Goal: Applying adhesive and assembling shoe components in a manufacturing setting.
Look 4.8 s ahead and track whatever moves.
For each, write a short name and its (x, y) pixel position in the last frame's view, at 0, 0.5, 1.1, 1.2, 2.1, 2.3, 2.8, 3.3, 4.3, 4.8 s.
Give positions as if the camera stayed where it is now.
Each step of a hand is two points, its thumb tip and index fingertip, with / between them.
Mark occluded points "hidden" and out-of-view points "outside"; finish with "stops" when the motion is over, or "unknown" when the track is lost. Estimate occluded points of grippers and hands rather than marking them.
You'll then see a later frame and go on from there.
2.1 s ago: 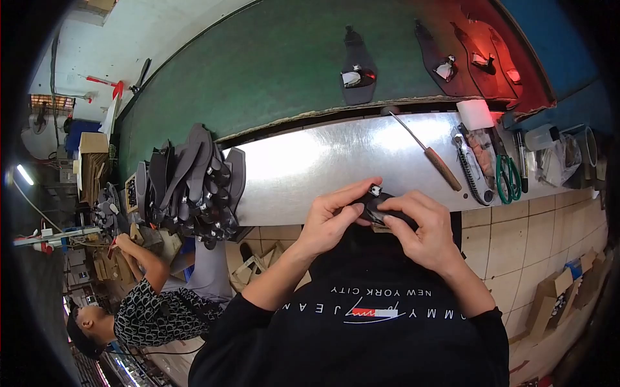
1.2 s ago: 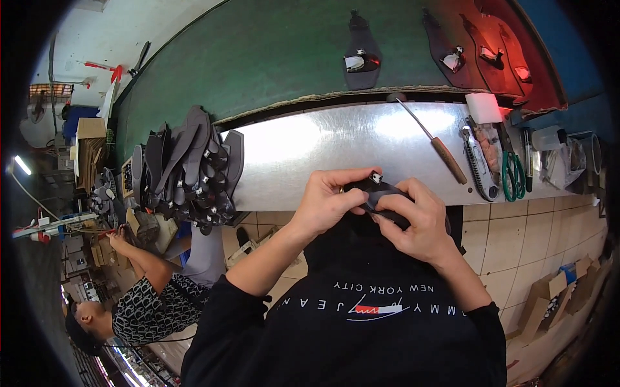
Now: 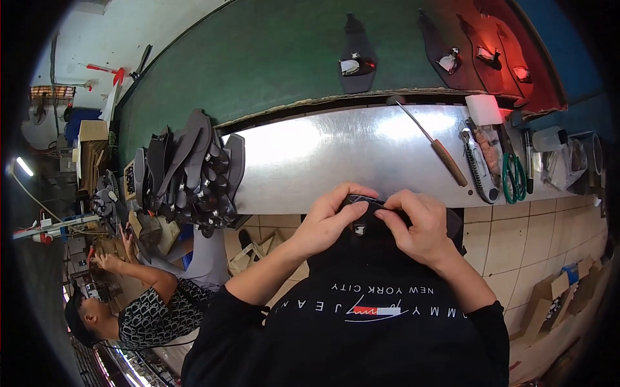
wooden-handled awl: (435, 143) (435, 143) (435, 143) (421, 129) (366, 192) (355, 207) (358, 193) (359, 197) (394, 160) (438, 137)
black shoe sole with heel: (384, 217) (376, 215) (343, 148) (339, 139) (394, 145) (400, 157) (400, 166) (333, 107) (161, 173) (177, 149)
black shoe heel with metal tip: (356, 66) (356, 66) (356, 66) (356, 66) (356, 66) (356, 66) (356, 66) (356, 66) (356, 66) (343, 71)
left hand: (363, 199)/(373, 198) (364, 202)/(367, 201) (279, 164)/(287, 158) (290, 166)/(298, 159) (327, 160)/(353, 170) (307, 158)/(353, 173) (279, 162)/(346, 172) (314, 142)/(336, 158) (137, 207)/(141, 209) (355, 67)/(323, 55)
right hand: (382, 212)/(394, 211) (378, 215)/(381, 204) (438, 129)/(436, 112) (433, 147)/(433, 127) (381, 201)/(373, 175) (367, 212)/(363, 183) (378, 199)/(375, 191) (380, 200)/(377, 199) (409, 161)/(406, 160) (442, 152)/(443, 128)

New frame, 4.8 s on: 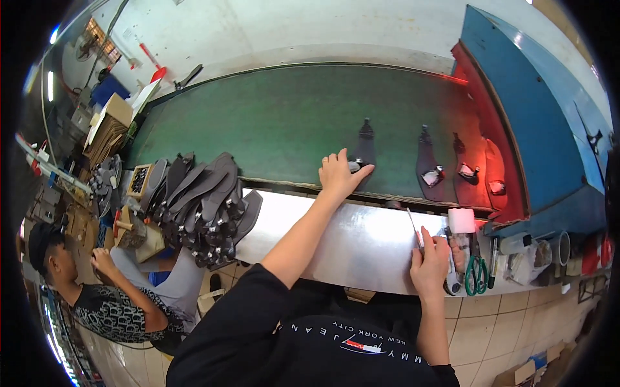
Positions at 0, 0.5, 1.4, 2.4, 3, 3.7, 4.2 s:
black shoe sole: (364, 155) (394, 252) (373, 282) (377, 279) (371, 283) (374, 286) (377, 288)
black shoe heel with metal tip: (356, 166) (360, 225) (344, 269) (346, 264) (345, 266) (349, 270) (349, 277)
left hand: (369, 169)/(346, 151) (378, 240)/(365, 226) (341, 274)/(349, 257) (339, 260)/(349, 248) (340, 272)/(348, 254) (344, 278)/(353, 258) (340, 280)/(355, 267)
right hand: (420, 251)/(424, 232) (432, 255)/(422, 234) (370, 298)/(378, 269) (375, 292)/(384, 264) (370, 298)/(377, 270) stops

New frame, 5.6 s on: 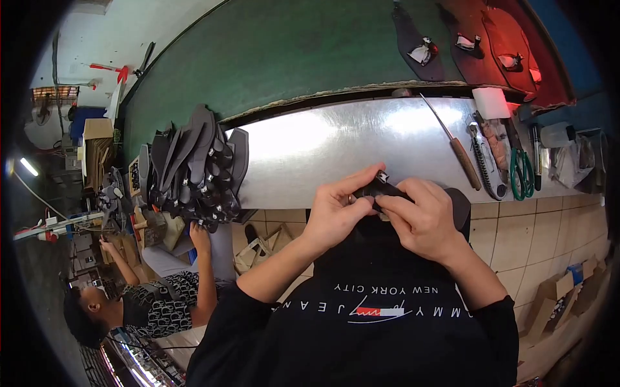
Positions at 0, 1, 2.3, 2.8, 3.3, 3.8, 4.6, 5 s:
wooden-handled awl: (452, 140) (452, 140) (452, 140) (452, 140) (442, 130) (367, 200) (367, 200) (369, 189)
black shoe sole: (399, 198) (400, 201) (386, 220) (384, 220) (339, 132) (378, 131) (403, 148) (397, 150)
black shoe heel with metal tip: (379, 184) (377, 183) (357, 222) (350, 224) (309, 184) (341, 191) (337, 187) (326, 186)
left hand: (368, 200)/(382, 169) (367, 190)/(382, 174) (367, 207)/(373, 204) (362, 206)/(367, 200) (301, 168)/(315, 159) (336, 160)/(352, 166) (303, 156)/(347, 169) (272, 164)/(337, 165)
right hand: (393, 209)/(391, 200) (385, 216)/(385, 206) (381, 219)/(392, 214) (378, 209)/(382, 206) (444, 142)/(446, 125) (372, 210)/(372, 167) (372, 203)/(362, 183) (375, 201)/(369, 197)

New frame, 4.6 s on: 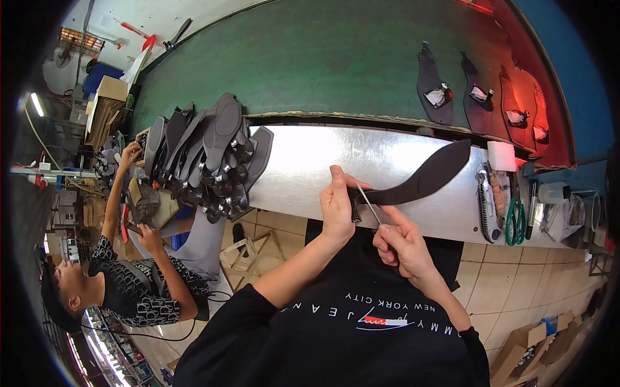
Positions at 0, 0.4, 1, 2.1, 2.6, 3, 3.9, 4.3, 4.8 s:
wooden-handled awl: (379, 223) (384, 212) (383, 212) (392, 210) (428, 177) (465, 168) (446, 157) (445, 151) (445, 151)
black shoe sole: (419, 182) (415, 183) (336, 123) (408, 166) (352, 141) (167, 138) hidden hidden hidden
black shoe heel with metal tip: (355, 205) (346, 202) (348, 205) (384, 208) (332, 189) hidden hidden hidden hidden
black shoe sole: (433, 86) (433, 86) (433, 86) (433, 86) (433, 86) (433, 86) (403, 80) (398, 72) (394, 65)
black shoe heel with metal tip: (439, 96) (439, 96) (439, 96) (439, 96) (439, 96) (439, 96) (399, 84) (394, 74) (390, 71)
left hand: (331, 169)/(366, 190) (302, 170)/(359, 185) (332, 161)/(354, 177) (378, 192)/(389, 196) (329, 167)/(333, 156) (144, 157)/(139, 158) (412, 82)/(400, 79) (402, 81)/(394, 69) (400, 79)/(400, 70)
right hand: (384, 226)/(375, 205) (386, 225)/(381, 220) (388, 220)/(388, 219) (376, 216)/(380, 195) (427, 188)/(424, 169) (468, 179)/(469, 165) (442, 171)/(446, 157) (442, 167)/(444, 152) (438, 163)/(440, 148)

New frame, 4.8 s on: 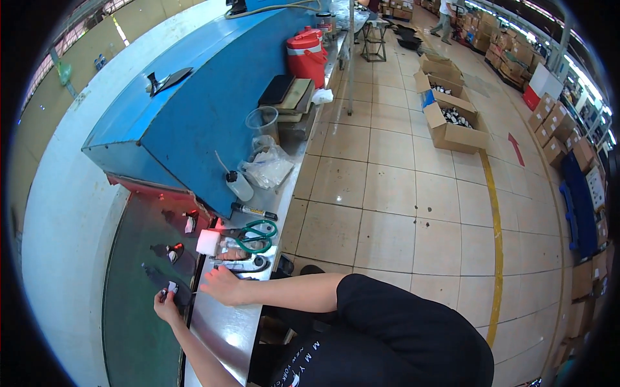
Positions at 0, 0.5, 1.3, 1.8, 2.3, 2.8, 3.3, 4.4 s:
black shoe sole: (165, 285) (165, 318) (228, 327) (237, 346) (238, 347) (239, 347) (242, 345) (252, 345)
black shoe heel with metal tip: (169, 290) (159, 329) (229, 351) (226, 357) (228, 358) (234, 359) (240, 357) (243, 350)
left hand: (170, 291)/(164, 288) (161, 335)/(157, 328) (236, 353)/(224, 345) (238, 360)/(224, 351) unknown
right hand: (220, 293)/(210, 288) (199, 300)/(196, 289) (245, 336)/(238, 318) (256, 347)/(231, 338) (257, 347)/(234, 338) (255, 348)/(232, 342) (255, 349)/(233, 343) (268, 350)/(255, 349)

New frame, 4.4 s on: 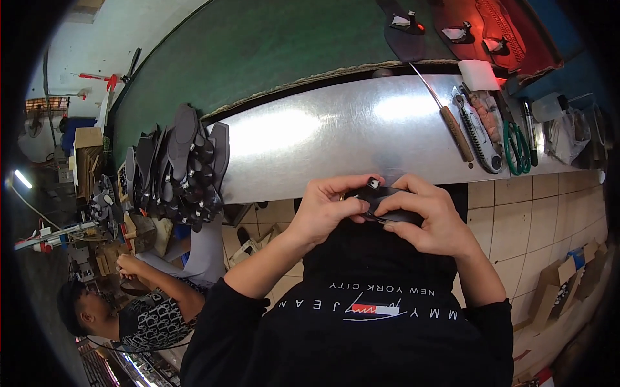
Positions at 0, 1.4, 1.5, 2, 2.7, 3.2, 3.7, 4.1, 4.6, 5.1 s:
wooden-handled awl: (444, 109) (444, 109) (444, 109) (444, 109) (438, 99) (363, 196) (384, 188) (388, 199) (362, 198) (363, 193)
black shoe sole: (395, 206) (383, 217) (382, 219) (384, 219) (346, 127) (384, 131) (391, 143) (411, 166) (411, 170) (361, 99)
black shoe heel with metal tip: (372, 190) (360, 221) (359, 222) (358, 224) (280, 172) (337, 186) (338, 195) (348, 194) (336, 190) (336, 188)
left hand: (363, 203)/(376, 179) (358, 201)/(376, 201) (361, 202)/(376, 203) (368, 204)/(372, 205) (282, 156)/(291, 145) (332, 160)/(349, 158) (338, 159)/(352, 165) (318, 155)/(361, 171) (298, 149)/(352, 169) (322, 138)/(346, 155)
right hand: (392, 226)/(388, 210) (385, 218)/(395, 215) (384, 218)/(394, 216) (382, 218)/(395, 214) (437, 118)/(437, 96) (381, 206)/(372, 170) (386, 201)/(373, 177) (385, 197)/(378, 201) (368, 209)/(368, 204) (369, 199)/(372, 201)

